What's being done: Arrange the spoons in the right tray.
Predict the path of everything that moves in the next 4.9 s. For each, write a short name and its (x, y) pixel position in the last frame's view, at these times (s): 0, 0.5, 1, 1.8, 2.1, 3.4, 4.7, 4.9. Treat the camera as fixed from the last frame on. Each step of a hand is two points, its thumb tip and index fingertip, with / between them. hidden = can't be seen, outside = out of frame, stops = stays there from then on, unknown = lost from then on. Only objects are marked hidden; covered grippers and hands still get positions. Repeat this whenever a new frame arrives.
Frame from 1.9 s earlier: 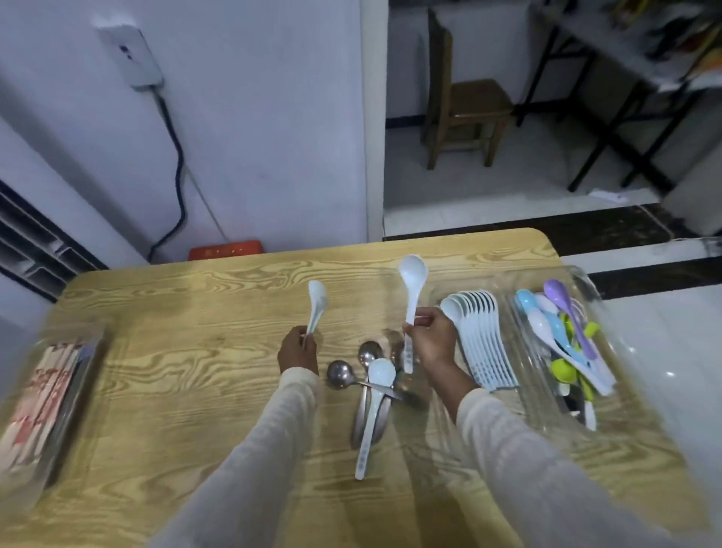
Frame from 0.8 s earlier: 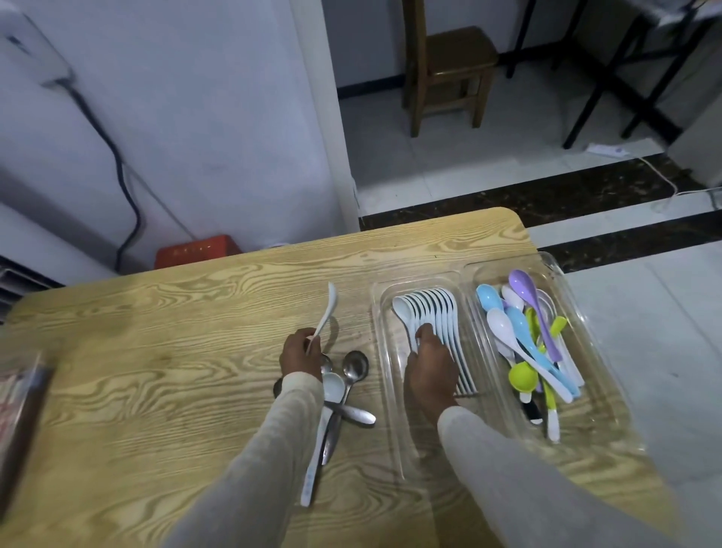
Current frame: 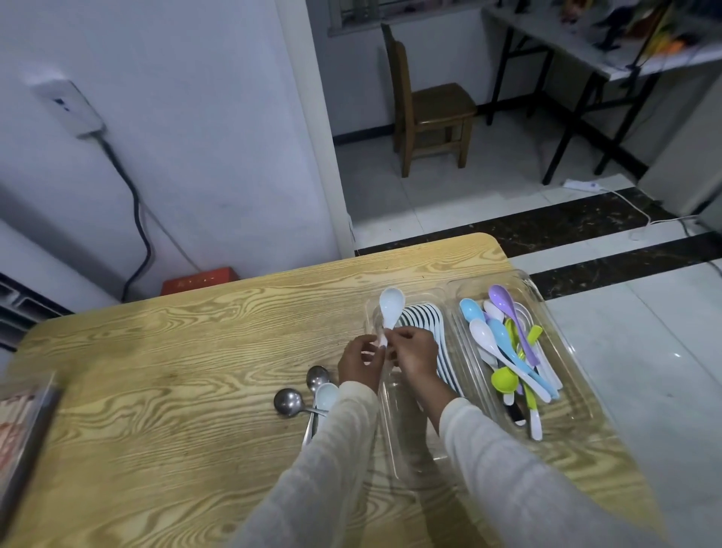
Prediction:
pale blue soup spoon: (386, 333) (401, 366) (398, 355) (398, 361) (398, 361) hidden hidden hidden
pale blue soup spoon: (324, 412) (324, 412) (324, 412) (320, 430) (309, 430) (379, 333) (396, 352) (396, 350)
round metal spoon: (316, 411) (316, 411) (316, 411) (320, 409) (324, 404) (430, 314) (423, 320) (421, 324)
left hand: (378, 346)/(373, 338) (330, 363)/(322, 342) (307, 378)/(299, 358) (320, 442)/(309, 442) (310, 444)/(305, 442) (380, 342)/(376, 347) (405, 374)/(399, 358) (407, 367)/(399, 364)
right hand: (386, 331)/(385, 339) (400, 358)/(403, 367) (395, 347)/(399, 342) (333, 412)/(338, 396) (341, 408)/(336, 401) (434, 327)/(434, 328) (429, 330)/(430, 330) (433, 335)/(432, 334)

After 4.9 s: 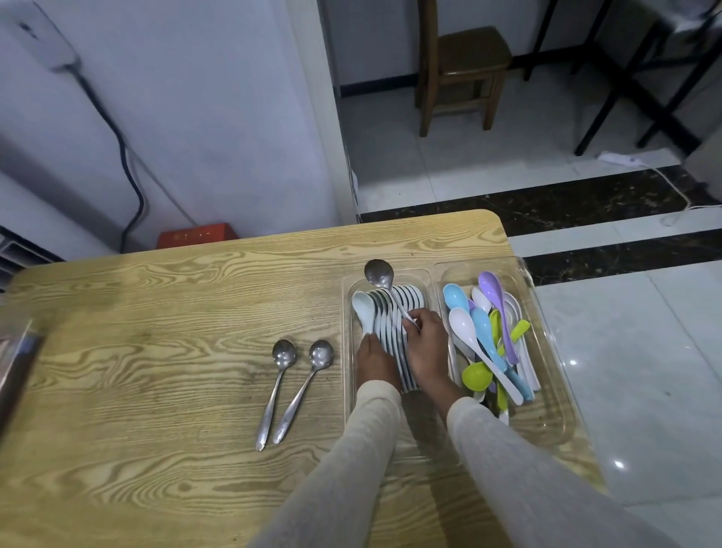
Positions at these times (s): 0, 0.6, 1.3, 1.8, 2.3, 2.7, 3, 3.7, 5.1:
pale blue soup spoon: (369, 332) (363, 348) hidden hidden hidden hidden hidden hidden hidden
round metal spoon: (399, 307) (375, 338) (363, 341) (363, 340) (366, 337) (361, 326) (359, 343) (359, 343) hidden
round metal spoon: (274, 392) (274, 392) (274, 392) (274, 392) (274, 392) (274, 392) (274, 392) (223, 384) (326, 323)
round metal spoon: (301, 390) (301, 390) (301, 390) (301, 390) (301, 390) (301, 390) (301, 390) (265, 369) hidden
left hand: (376, 352)/(371, 347) (314, 347)/(317, 316) (311, 363)/(317, 334) (314, 358)/(323, 332) (334, 343)/(334, 318) (283, 364)/(278, 340) (278, 395)/(263, 372) (232, 393)/(240, 391) (324, 347)/(326, 342)
right hand: (408, 322)/(408, 320) (376, 352)/(377, 345) (366, 356)/(372, 348) (361, 355)/(362, 357) (367, 349)/(371, 347) (342, 332)/(343, 328) (291, 382)/(303, 368) (279, 372)/(278, 378) (325, 317)/(329, 319)

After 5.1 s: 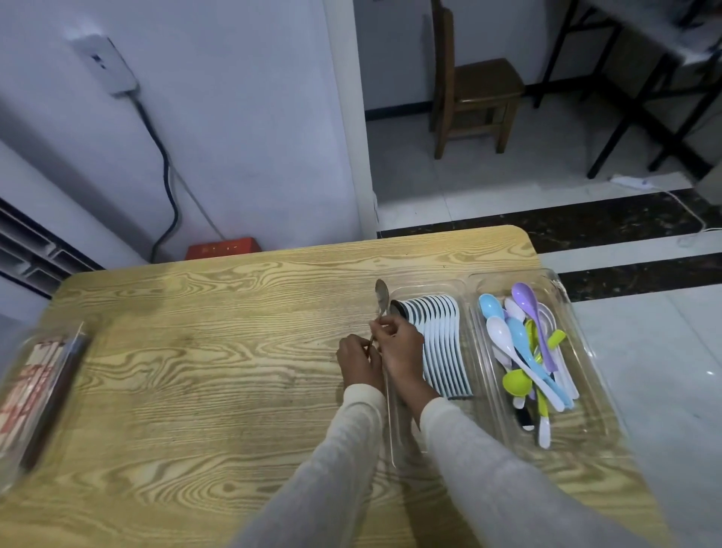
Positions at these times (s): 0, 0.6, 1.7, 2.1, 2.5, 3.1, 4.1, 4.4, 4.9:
round metal spoon: (379, 324) (399, 346) hidden hidden hidden hidden hidden hidden hidden
clear tray with stacked spoons: (431, 373) (431, 373) (432, 372) (383, 398) (323, 404) (248, 379) (225, 375) stops
left hand: (368, 350)/(371, 346) (363, 357)/(352, 339) (392, 374)/(377, 351) (336, 401)/(323, 395) (276, 408)/(259, 407) (199, 386)/(189, 389) (379, 329)/(366, 303) (445, 338)/(430, 313) (462, 339)/(447, 314)
right hand: (370, 322)/(373, 324) (399, 342)/(398, 349) (456, 374)/(448, 348) (415, 380)/(425, 359) (355, 380)/(361, 366) (277, 358)/(285, 342) (442, 334)/(437, 317) (517, 352)/(517, 340) (530, 371)/(532, 361)

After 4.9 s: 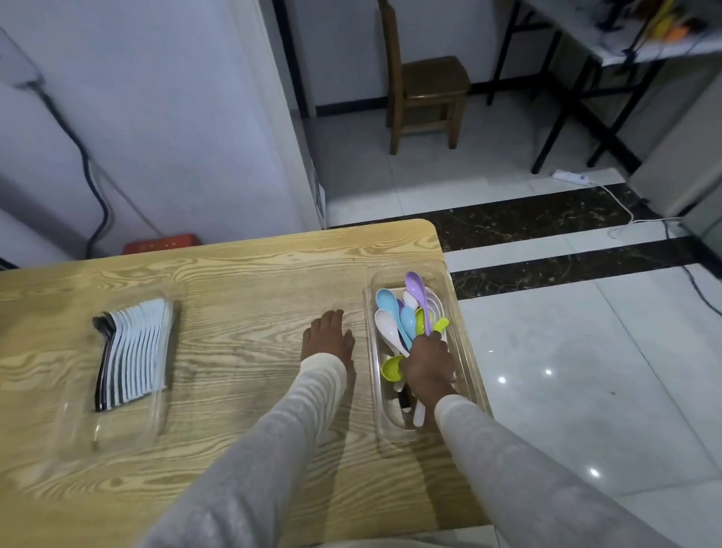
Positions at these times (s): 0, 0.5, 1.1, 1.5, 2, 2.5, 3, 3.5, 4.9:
white plastic spoon: (406, 353) (408, 347) (451, 307) (464, 302) (387, 309) (329, 347) (329, 360) (335, 359) (335, 359)
purple plastic spoon: (424, 307) (424, 307) (426, 310) (419, 299) (322, 324) (304, 362) (296, 351) stops
lime green plastic spoon: (414, 349) (414, 349) (414, 349) (414, 349) (414, 349) (414, 349) (414, 349) (418, 351) (319, 323)
blue plastic spoon: (402, 329) (402, 329) (402, 329) (402, 329) (402, 329) (402, 329) (402, 329) (402, 329) (379, 289)
left hand: (346, 328)/(337, 305) (346, 320)/(341, 297) (421, 323)/(417, 318) (423, 310)/(415, 309) (312, 350)/(319, 349) (306, 371)/(296, 367) (292, 354)/(285, 339) (328, 343)/(320, 325) (321, 329)/(314, 326)
right hand: (411, 357)/(416, 347) (414, 348)/(417, 347) (446, 305)/(448, 309) (462, 305)/(458, 304) (387, 313)/(384, 316) (331, 351)/(330, 352) (332, 346)/(331, 335) (409, 338)/(411, 335) (386, 298)/(383, 295)

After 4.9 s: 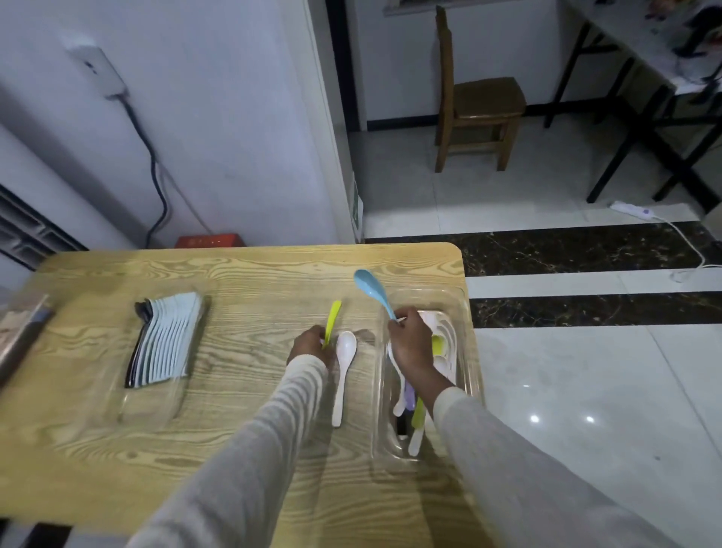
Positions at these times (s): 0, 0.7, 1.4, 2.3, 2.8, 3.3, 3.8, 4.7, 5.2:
lime green plastic spoon: (327, 337) (294, 377) stops
blue plastic spoon: (389, 311) (323, 365) (329, 363) stops
blue plastic spoon: (416, 374) (416, 374) (415, 377) (446, 333) (438, 325) (346, 344) (315, 363) (325, 355) (325, 355)
purple plastic spoon: (408, 382) (408, 382) (408, 382) (410, 356) (398, 328) (303, 363) (300, 364) (304, 370) (304, 370)
white plastic spoon: hidden (426, 401) (426, 401) (426, 401) (426, 401) (426, 401) (426, 401) (423, 394) (449, 333)
left hand: (328, 343)/(323, 339) (279, 348)/(282, 335) (353, 337)/(360, 324) (417, 378)/(405, 360) (394, 347)/(388, 332) (300, 388)/(296, 381) (292, 359)/(293, 342) (390, 351)/(399, 335) (414, 365)/(413, 349)
right hand: (394, 320)/(392, 317) (326, 367)/(336, 372) (417, 383)/(427, 388) (447, 344)/(443, 328) (439, 329)/(435, 323) (351, 349)/(350, 343) (323, 373)/(322, 375) (420, 407)/(431, 388) (450, 336)/(449, 345)

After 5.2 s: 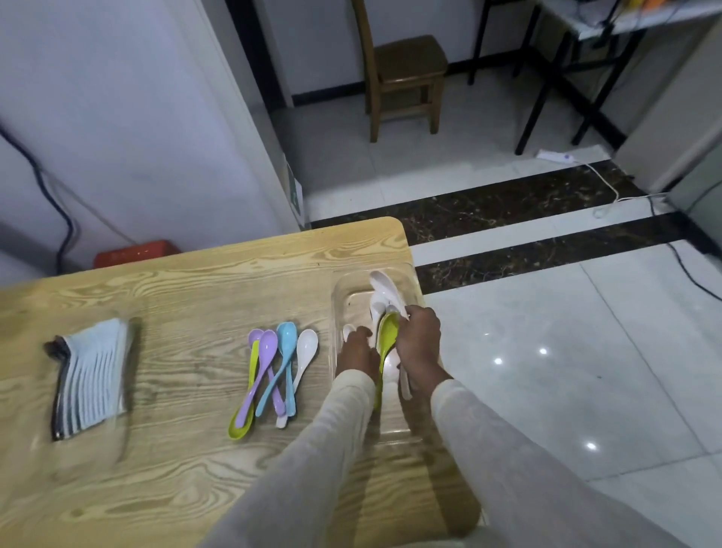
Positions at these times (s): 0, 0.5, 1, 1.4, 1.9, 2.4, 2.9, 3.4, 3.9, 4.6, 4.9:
white plastic spoon: (400, 310) (403, 310) (359, 307) (309, 344) (297, 374) (296, 367) stops
lime green plastic spoon: (382, 353) (382, 342) (277, 332) (242, 371) (242, 373) (241, 376) (241, 376) (241, 376) (241, 376) (241, 376) hidden
white plastic spoon: hidden hidden (362, 363) (362, 363) (362, 363) (371, 357) (394, 309) (401, 295) (380, 291) (266, 350) (288, 376)
white spoon with black label: (350, 339) (350, 339) (350, 339) (350, 339) (350, 339) (350, 339) (356, 349) (366, 346) (312, 322) (240, 372) hidden
left hand: (371, 349)/(368, 333) (380, 366)/(370, 350) (276, 345)/(269, 337) (245, 388)/(237, 378) (248, 343)/(249, 327) (320, 338)/(324, 323) (363, 355)/(360, 332) (363, 359)/(348, 340) (315, 332)/(308, 320) (240, 372)/(236, 358) (249, 340)/(250, 323)
right hand: (401, 313)/(402, 322) (403, 319)/(401, 312) (361, 312)/(359, 305) (304, 352)/(306, 344) (306, 351)/(300, 344) (365, 371)/(370, 379) (401, 335)/(399, 323) (402, 318)/(403, 310) (384, 312)/(386, 305) (275, 358)/(277, 354) (322, 325)/(315, 315)

